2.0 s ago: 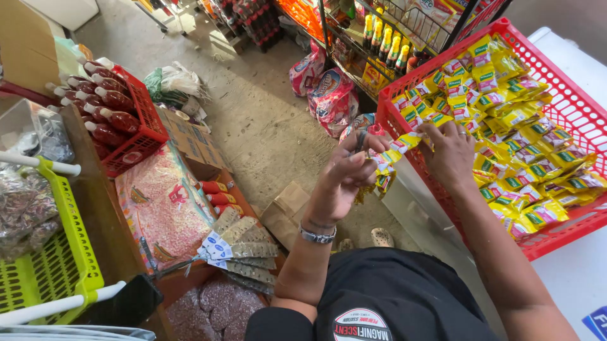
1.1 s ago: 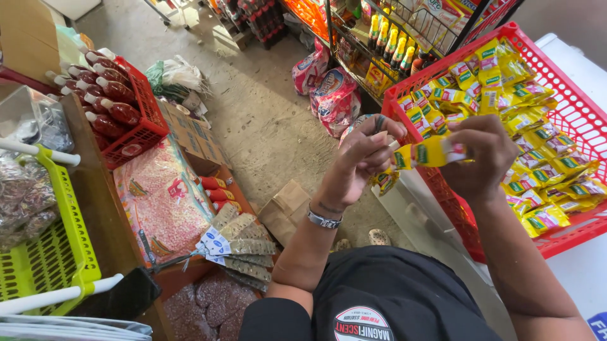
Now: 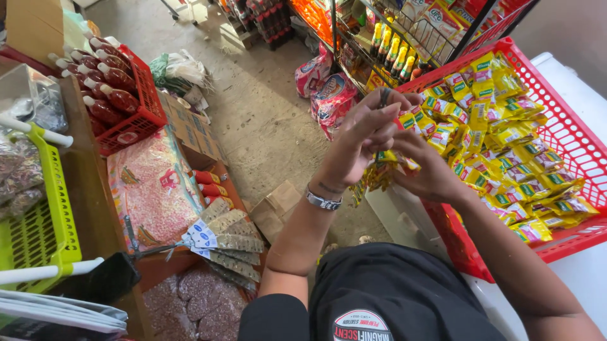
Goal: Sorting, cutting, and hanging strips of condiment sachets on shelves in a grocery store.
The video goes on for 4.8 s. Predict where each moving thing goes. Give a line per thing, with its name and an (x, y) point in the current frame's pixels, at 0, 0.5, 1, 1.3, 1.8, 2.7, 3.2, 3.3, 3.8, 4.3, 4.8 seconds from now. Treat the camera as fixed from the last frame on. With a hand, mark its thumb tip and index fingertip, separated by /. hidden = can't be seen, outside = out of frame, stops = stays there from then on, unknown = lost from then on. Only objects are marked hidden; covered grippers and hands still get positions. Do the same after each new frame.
bunch of yellow sachet strips on a dark cord: (373, 180) (364, 167) (354, 166) (348, 163) (341, 159) (344, 155) (347, 165) (347, 165) (366, 178) (362, 190) (367, 186)
strip of yellow sachets: (398, 159) (412, 136) (391, 114) (384, 112) (383, 162) (372, 181) (369, 164) (367, 174) hidden hidden hidden
left hand: (389, 109)/(403, 108) (359, 86)/(378, 84) (342, 67)/(358, 65) (330, 62)/(346, 60) (322, 58)/(338, 52) (318, 49)/(335, 33) (322, 61)/(370, 67) (323, 66)/(370, 77) (374, 104)/(397, 122) (375, 113)/(390, 130) (383, 118)/(398, 134)
right hand: (391, 175)/(379, 147) (434, 141)/(438, 123) (405, 113)/(420, 102) (380, 114)/(389, 109) (369, 161)/(373, 153) (376, 163)/(365, 154) (376, 156)/(381, 158) (375, 152)/(378, 137) (352, 178)/(343, 156) (350, 187)/(342, 160) (386, 166)/(380, 134)

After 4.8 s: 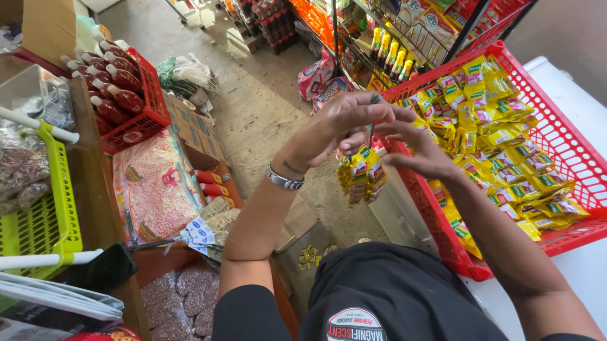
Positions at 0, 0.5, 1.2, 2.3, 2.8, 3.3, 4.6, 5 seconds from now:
bunch of yellow sachet strips on a dark cord: (361, 174) (354, 181) (361, 176) (368, 181) (375, 183) (371, 185) (380, 186) (388, 187)
strip of yellow sachets: hidden (462, 132) (506, 122) (503, 133) (443, 141) (455, 142) (351, 136) (421, 187)
left hand: (378, 107)/(393, 125) (373, 116)/(387, 129) (379, 115)/(391, 127) (392, 122)/(404, 133) (408, 129)/(424, 135) (409, 121)/(424, 131) (433, 135)/(445, 131) (427, 128)/(448, 132)
right hand: (384, 161)/(378, 130) (443, 160)/(470, 125) (561, 126)/(567, 121) (527, 135)/(532, 122) (449, 148)/(450, 129) (466, 140)/(479, 120) (371, 152)/(365, 118) (392, 165)/(382, 162)

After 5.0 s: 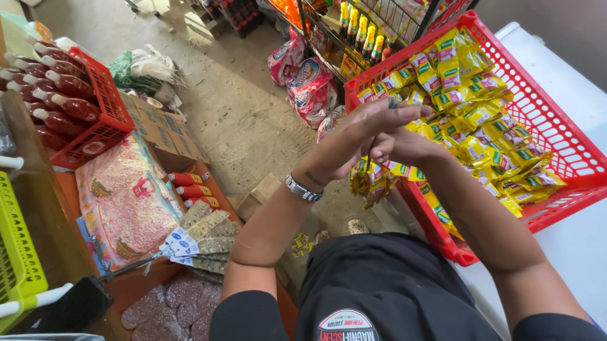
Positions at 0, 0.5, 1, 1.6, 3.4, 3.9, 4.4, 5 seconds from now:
bunch of yellow sachet strips on a dark cord: (370, 180) (366, 175) (351, 168) (316, 175) outside outside outside outside
strip of yellow sachets: (403, 170) (408, 150) (357, 123) hidden hidden hidden hidden hidden
left hand: (405, 112)/(426, 113) (389, 85)/(413, 89) (303, 69)/(350, 73) (269, 74)/(316, 80) outside/(262, 340) outside outside outside
right hand: (371, 151)/(361, 149) (422, 169)/(427, 156) (352, 140)/(345, 127) (317, 150)/(321, 127) (276, 290)/(267, 293) outside outside outside

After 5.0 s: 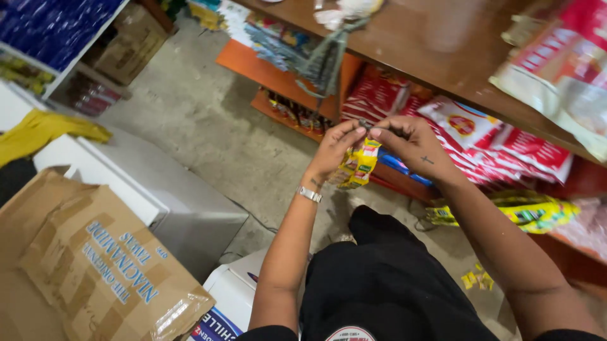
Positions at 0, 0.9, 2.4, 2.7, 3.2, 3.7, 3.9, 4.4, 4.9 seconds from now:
bunch of yellow sachet strips on a dark cord: (358, 163) (351, 120) (344, 78) (337, 78) (340, 72) (348, 111) (349, 113) (341, 129) (341, 122)
gray-green looped strap: (329, 55) (372, 49) hidden outside hidden hidden hidden hidden (430, 16)
left hand: (361, 130)/(363, 139) (365, 33)/(360, 40) unknown
right hand: (375, 136)/(373, 143) (358, 93)/(357, 104) (344, 16)/(355, 9) (350, 26)/(360, 25) (347, 78)/(370, 40) (357, 110)/(363, 100) (350, 109)/(361, 94) (354, 118)/(358, 107) (351, 118)/(357, 106)

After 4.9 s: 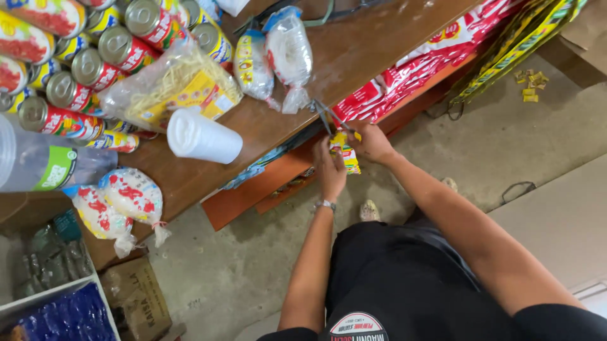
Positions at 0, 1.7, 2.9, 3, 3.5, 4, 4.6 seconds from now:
bunch of yellow sachet strips on a dark cord: (345, 152) hidden hidden hidden hidden hidden (348, 118)
left hand: (339, 151)/(327, 139) outside outside outside outside outside outside
right hand: (350, 140)/(345, 127) outside outside outside outside outside outside

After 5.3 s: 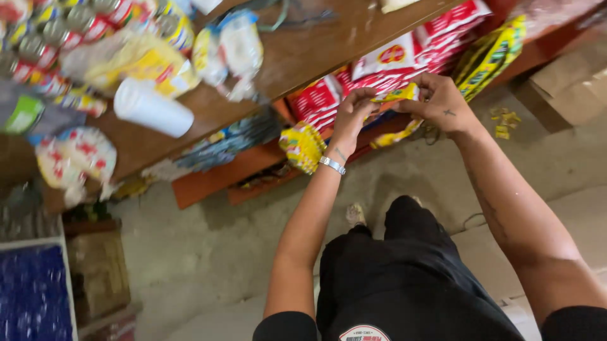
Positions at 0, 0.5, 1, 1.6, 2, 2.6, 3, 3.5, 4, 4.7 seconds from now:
bunch of yellow sachet strips on a dark cord: (303, 147) (303, 147) (303, 147) (303, 147) (312, 168) (313, 168) (316, 166) (315, 168) (315, 160) (305, 147)
strip of yellow sachets: (402, 97) (325, 126) (323, 127) (311, 131) (302, 124) (308, 131) (308, 139) hidden hidden hidden
left hand: (375, 104)/(373, 93) (302, 141)/(296, 130) (299, 138)/(293, 125) (309, 145)/(300, 142) (311, 143)/(297, 148) (313, 140)/(298, 147) (309, 147)/(299, 149) (307, 149)/(298, 154) (306, 143)/(296, 151) (300, 149)/(286, 146)
right hand: (398, 105)/(403, 92) (322, 124)/(317, 121) (322, 128)/(315, 120) (310, 133)/(303, 123) (305, 126)/(296, 118) (310, 134)/(307, 123) (308, 139)/(314, 126) (303, 136)/(307, 131) (304, 133)/(313, 131) (332, 147)/(327, 130)

